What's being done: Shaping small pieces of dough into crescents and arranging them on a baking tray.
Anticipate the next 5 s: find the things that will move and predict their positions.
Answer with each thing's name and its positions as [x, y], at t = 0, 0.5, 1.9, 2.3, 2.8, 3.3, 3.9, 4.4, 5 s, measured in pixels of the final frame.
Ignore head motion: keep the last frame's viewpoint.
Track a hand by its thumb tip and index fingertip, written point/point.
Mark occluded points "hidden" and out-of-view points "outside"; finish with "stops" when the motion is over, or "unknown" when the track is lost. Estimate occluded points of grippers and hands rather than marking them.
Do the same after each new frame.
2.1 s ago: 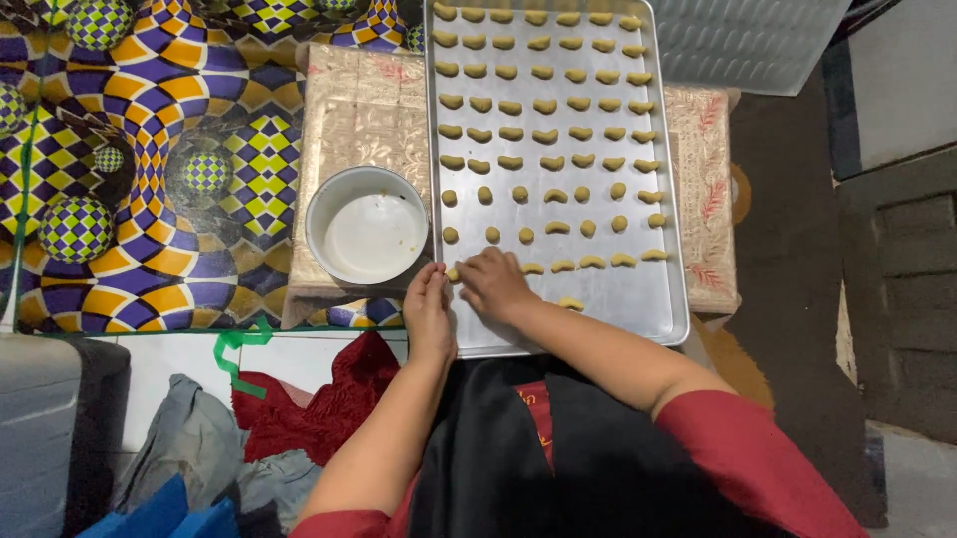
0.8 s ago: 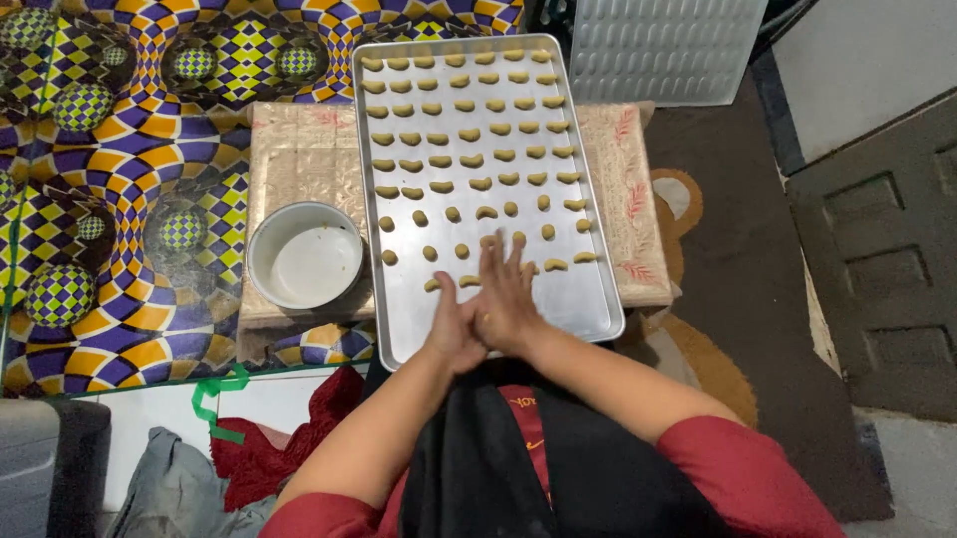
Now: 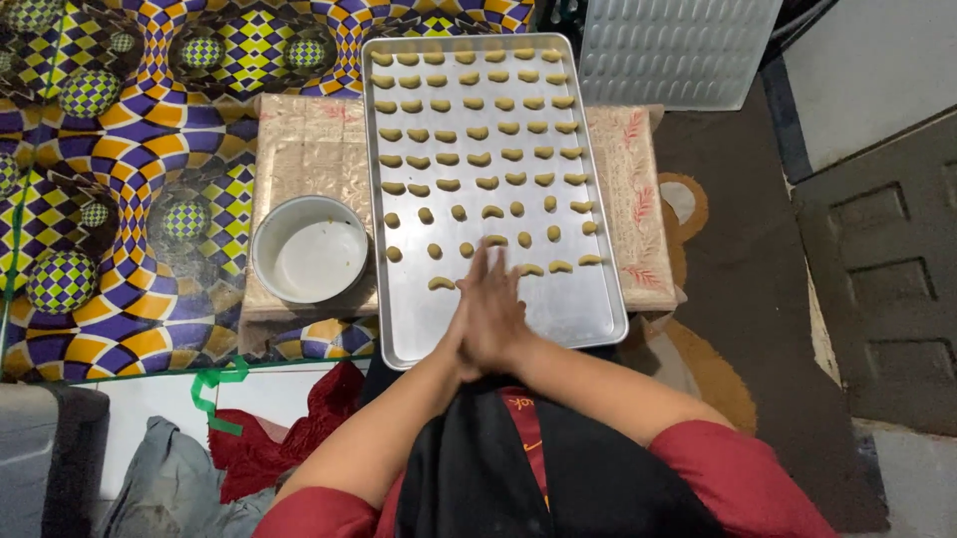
small yellow dough piece: hidden hidden hidden hidden hidden hidden [464, 324] [445, 327] [423, 309]
left hand: [447, 280]/[509, 291] [431, 288]/[487, 279] [418, 277]/[467, 263] [407, 290]/[473, 271] [408, 299]/[472, 276] [404, 280]/[481, 257] [396, 285]/[480, 279] [401, 279]/[438, 272] [389, 303]/[403, 298]
right hand: [465, 315]/[487, 241] [446, 387]/[455, 288] [434, 392]/[450, 279] [450, 379]/[453, 284] [448, 301]/[483, 237] [441, 331]/[457, 266] [456, 321]/[474, 242] [447, 334]/[440, 319] [419, 338]/[414, 330]

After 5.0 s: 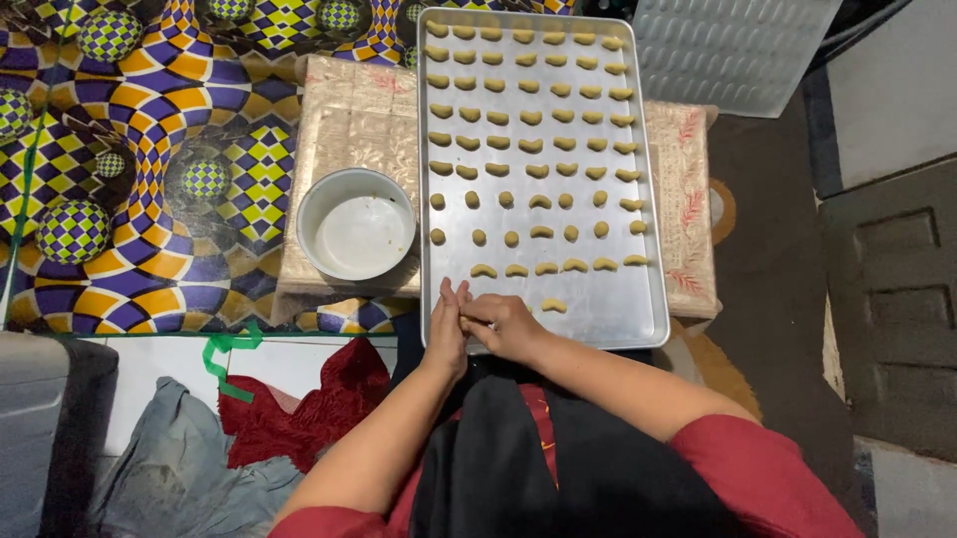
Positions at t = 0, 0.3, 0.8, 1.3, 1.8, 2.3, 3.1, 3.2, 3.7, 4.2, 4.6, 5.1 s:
small yellow dough piece: [468, 294] [456, 284] [441, 275] [448, 271] stops
left hand: [439, 284]/[444, 279] [429, 272]/[412, 270] [425, 268]/[410, 270] [431, 270]/[417, 271] [413, 271]/[430, 271] [465, 253]/[510, 247] [491, 251]/[556, 266] [510, 259]/[571, 263] [516, 297]/[536, 258] [487, 259]/[564, 282] [489, 263]/[558, 282] [502, 261]/[532, 254]
right hand: [462, 323]/[458, 314] [459, 289]/[459, 277] [444, 282]/[445, 271] [447, 260]/[448, 247] [441, 265]/[441, 236] [478, 298]/[471, 252] [523, 360]/[544, 262] [530, 314]/[560, 239] [513, 341]/[540, 255] [507, 323]/[546, 244] [516, 305]/[549, 232] [494, 361]/[508, 265]

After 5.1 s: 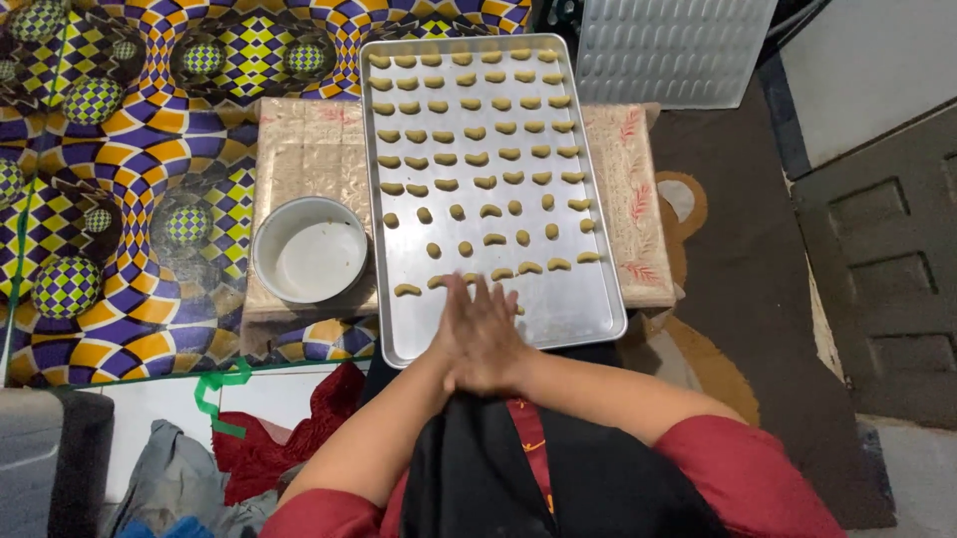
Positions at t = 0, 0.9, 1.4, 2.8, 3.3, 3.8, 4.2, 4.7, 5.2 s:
left hand: [442, 272]/[479, 264] [445, 276]/[504, 292] [456, 300]/[500, 287] [433, 284]/[501, 293] [442, 280]/[489, 267] [420, 274]/[494, 279] [420, 273]/[491, 273] [436, 273]/[510, 282] [485, 299]/[486, 273]
right hand: [451, 372]/[453, 276] [464, 315]/[484, 250] [464, 314]/[483, 247] [459, 317]/[489, 243] [445, 371]/[468, 272] [452, 368]/[466, 279] [452, 360]/[476, 268] [458, 319]/[489, 245] [446, 367]/[468, 275]

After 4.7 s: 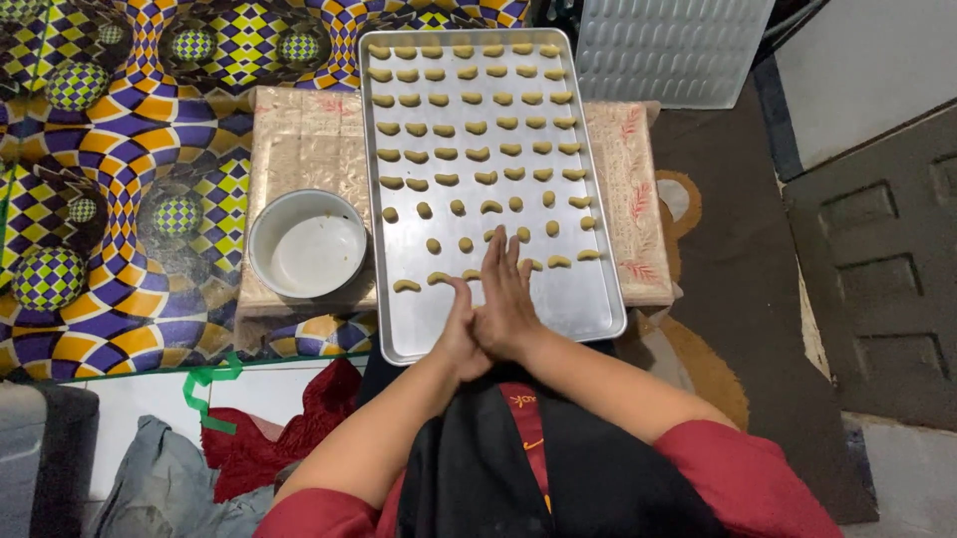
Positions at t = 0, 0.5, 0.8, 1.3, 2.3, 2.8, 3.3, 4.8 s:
left hand: [436, 270]/[510, 279] [485, 296]/[486, 270] [445, 299]/[504, 286] [435, 271]/[493, 273] [437, 279]/[498, 284] [452, 272]/[494, 265] [437, 269]/[489, 271] [445, 261]/[497, 257]
right hand: [459, 317]/[489, 242] [447, 365]/[469, 272] [464, 322]/[485, 246] [443, 383]/[458, 283] [457, 312]/[484, 244] [451, 363]/[468, 270] [452, 377]/[460, 285] [455, 324]/[471, 252]

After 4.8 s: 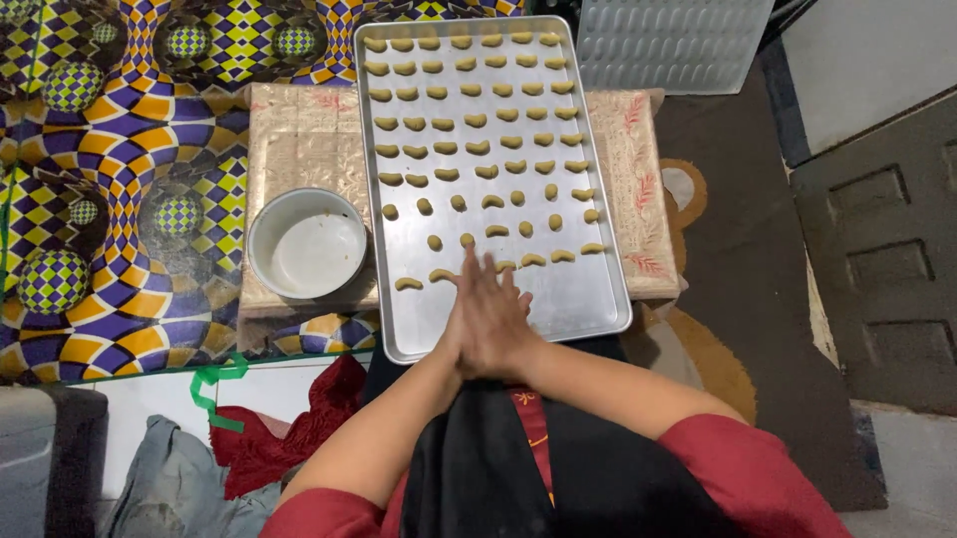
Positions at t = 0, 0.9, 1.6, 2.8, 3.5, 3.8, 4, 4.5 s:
left hand: [448, 258]/[500, 253] [456, 268]/[490, 264] [451, 282]/[500, 284] [447, 275]/[511, 287] [427, 272]/[500, 277] [436, 262]/[487, 267] [437, 263]/[499, 281] [418, 273]/[468, 284]
right hand: [457, 322]/[474, 249] [453, 351]/[471, 263] [462, 318]/[482, 246] [471, 304]/[487, 241] [470, 317]/[477, 238] [444, 351]/[462, 265] [467, 325]/[467, 244] [479, 328]/[458, 325]

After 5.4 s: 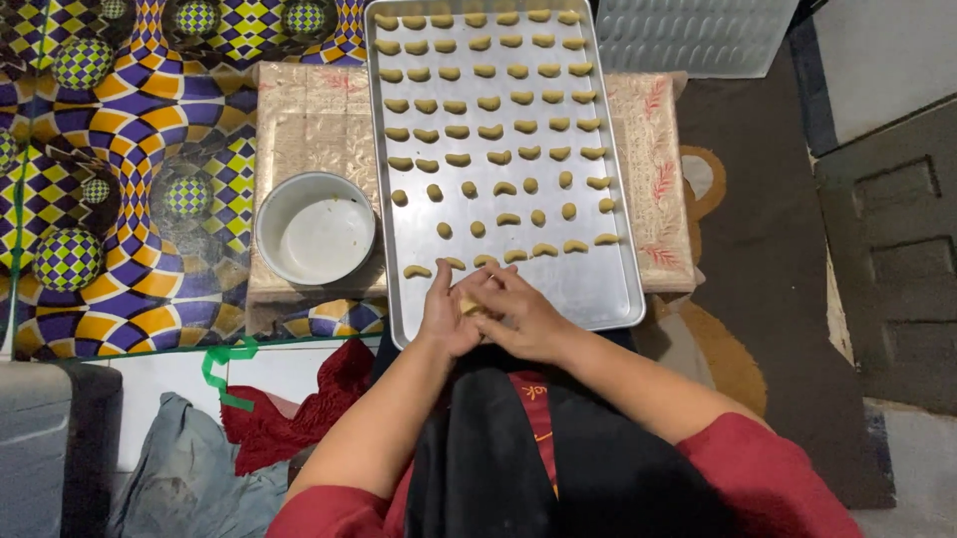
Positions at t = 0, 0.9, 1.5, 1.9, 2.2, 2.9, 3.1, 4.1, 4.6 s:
left hand: [437, 260]/[500, 263] [475, 267]/[507, 267] [453, 262]/[506, 266] [420, 272]/[507, 261] [415, 264]/[489, 247] [414, 262]/[491, 245] [412, 273]/[497, 256] [444, 257]/[461, 250] [432, 273]/[455, 266]
right hand: [476, 321]/[465, 287] [470, 288]/[498, 223] [478, 310]/[486, 247] [472, 299]/[482, 238] [455, 316]/[476, 241] [451, 319]/[478, 237] [458, 284]/[501, 211] [473, 308]/[467, 296] [453, 313]/[449, 301]

